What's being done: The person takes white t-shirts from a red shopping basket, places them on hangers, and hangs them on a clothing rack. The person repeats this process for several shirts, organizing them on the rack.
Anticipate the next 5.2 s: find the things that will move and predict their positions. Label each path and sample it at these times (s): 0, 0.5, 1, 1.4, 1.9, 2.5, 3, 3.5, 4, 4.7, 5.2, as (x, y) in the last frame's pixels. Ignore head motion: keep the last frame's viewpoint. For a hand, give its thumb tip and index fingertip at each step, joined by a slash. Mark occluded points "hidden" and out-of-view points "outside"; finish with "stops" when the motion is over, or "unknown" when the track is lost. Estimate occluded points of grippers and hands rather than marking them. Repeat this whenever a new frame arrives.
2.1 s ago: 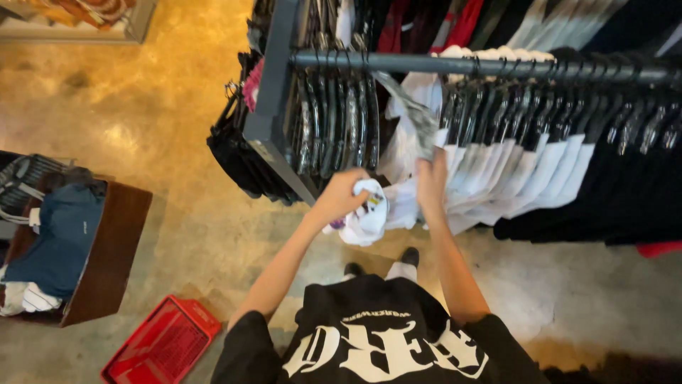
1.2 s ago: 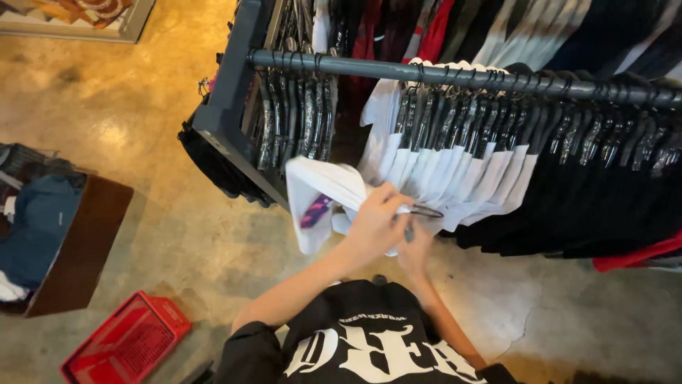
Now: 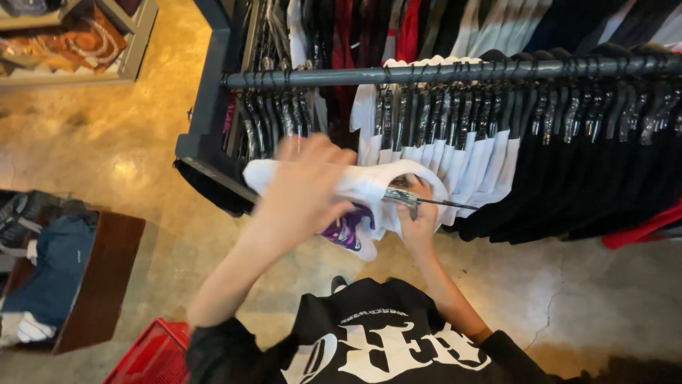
white t-shirt with purple print: (352, 203) (315, 225) (311, 221) (338, 239) (381, 245) (399, 229) (396, 234) (378, 241) (360, 213) (362, 192) (368, 188)
mottled silver-gray hanger: (396, 194) (342, 178) (298, 169) (297, 195) (371, 202) (394, 184) (393, 204) (362, 198) (350, 143) (362, 120) (362, 117)
left hand: (346, 202)/(344, 158) (309, 193)/(280, 176) (276, 192)/(247, 180) (283, 220)/(267, 202) (327, 218)/(307, 201) (354, 208)/(346, 189) (346, 221)/(360, 204) (319, 196)/(318, 176) (342, 162)/(344, 157) (363, 133)/(365, 126) (363, 137)/(364, 106)
right hand: (398, 202)/(409, 179) (407, 199)/(386, 180) (425, 215)/(433, 190) (427, 234)/(440, 226) (385, 219)/(390, 195) (406, 203)/(421, 192) (421, 222)/(428, 210) (401, 238)/(395, 241) (350, 176)/(346, 190) (344, 146)/(356, 146) (352, 148)/(352, 124)

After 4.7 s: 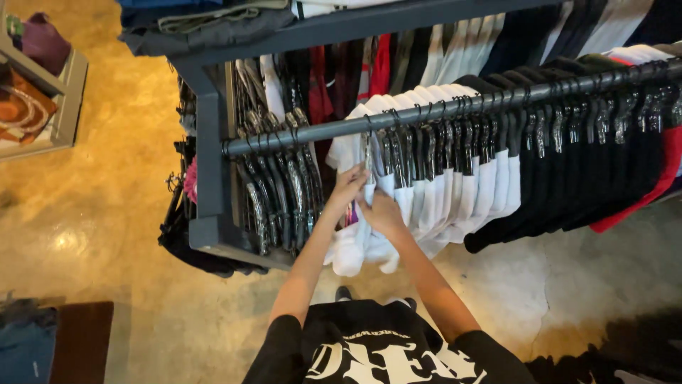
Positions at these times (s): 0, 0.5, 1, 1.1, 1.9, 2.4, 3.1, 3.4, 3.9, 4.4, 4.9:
white t-shirt with purple print: (352, 219) (350, 215) (436, 254) stops
left hand: (368, 172)/(367, 162) (373, 178)/(369, 146) (415, 222)/(424, 213) (440, 246)/(452, 242) outside outside outside outside outside outside outside
right hand: (360, 193)/(369, 189) (372, 195)/(371, 172) (414, 237)/(421, 219) (438, 258)/(444, 244) outside outside outside outside outside outside outside

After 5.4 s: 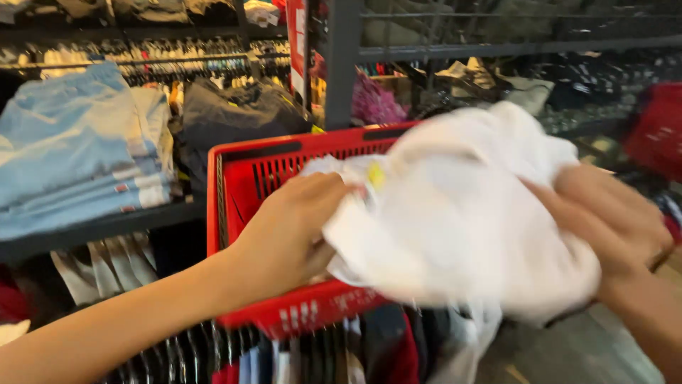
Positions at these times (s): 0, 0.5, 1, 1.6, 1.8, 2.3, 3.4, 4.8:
white t-shirt with multicolored star print: (464, 213) (456, 356) outside outside outside outside outside outside
left hand: (346, 236)/(364, 192) outside outside outside outside outside outside outside
right hand: (518, 213)/(518, 189) outside outside outside/(325, 383) outside outside outside outside

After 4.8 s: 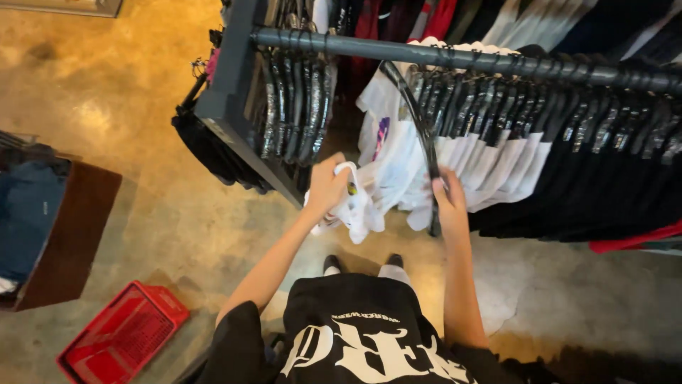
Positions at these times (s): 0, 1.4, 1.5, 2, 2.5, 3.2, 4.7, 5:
white t-shirt with multicolored star print: (352, 203) (401, 236) (407, 232) (453, 220) (424, 230) (385, 244) (453, 238) (458, 231)
glossy black hanger: (419, 123) (428, 222) (436, 229) (428, 235) (462, 218) (407, 184) (457, 176) (492, 162)
left hand: (347, 170)/(344, 174) (439, 207)/(433, 204) (451, 215)/(445, 209) (439, 254)/(468, 196) (422, 226)/(381, 192) (366, 205)/(306, 201) (392, 202)/(357, 196) (348, 202)/(332, 193)
right hand: (436, 183)/(432, 172) (446, 238)/(447, 240) (435, 235)/(429, 233) (433, 235)/(427, 221) (475, 216)/(453, 204) (450, 200)/(451, 191) (456, 196)/(451, 168) (507, 181)/(509, 155)

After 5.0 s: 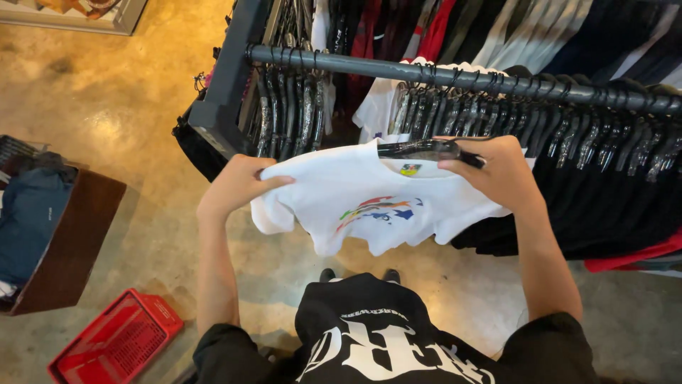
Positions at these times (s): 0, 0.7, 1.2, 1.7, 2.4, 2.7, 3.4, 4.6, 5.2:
white t-shirt with multicolored star print: (368, 203) (395, 219) (361, 199) (355, 182) (355, 166) (358, 172) (374, 173) hidden hidden
glossy black hanger: (426, 149) (412, 177) (383, 134) (393, 102) (390, 102) (393, 111) hidden hidden hidden
left hand: (294, 185)/(284, 178) (333, 188)/(322, 177) (371, 176)/(365, 155) (377, 150)/(379, 129) (378, 149)/(383, 132) (387, 151)/(383, 122) (457, 279)/(476, 263) outside outside
right hand: (439, 167)/(440, 143) (433, 201)/(439, 177) (380, 152)/(390, 154) (381, 108)/(393, 107) (377, 115)/(382, 116) (384, 119)/(395, 128) (478, 279)/(474, 286) outside outside

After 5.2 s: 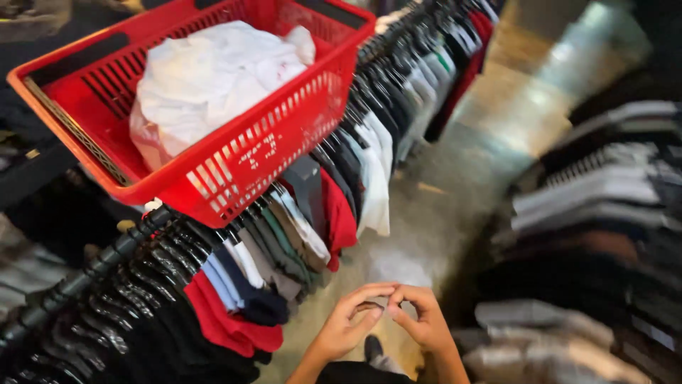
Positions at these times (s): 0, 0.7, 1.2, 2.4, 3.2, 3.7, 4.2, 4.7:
plain-looking white t-shirt: (218, 85) (218, 85) (218, 85) (254, 65) (344, 92) (410, 219) (364, 240) (331, 239)
left hand: (379, 312)/(391, 292) (352, 201)/(343, 160) unknown
right hand: (389, 309)/(395, 310) (361, 190)/(354, 184) (342, 71)/(323, 56) (239, 6)/(227, 3) (431, 112)/(400, 89) (438, 175)/(417, 173) (351, 186)/(341, 199) (315, 204)/(308, 214)

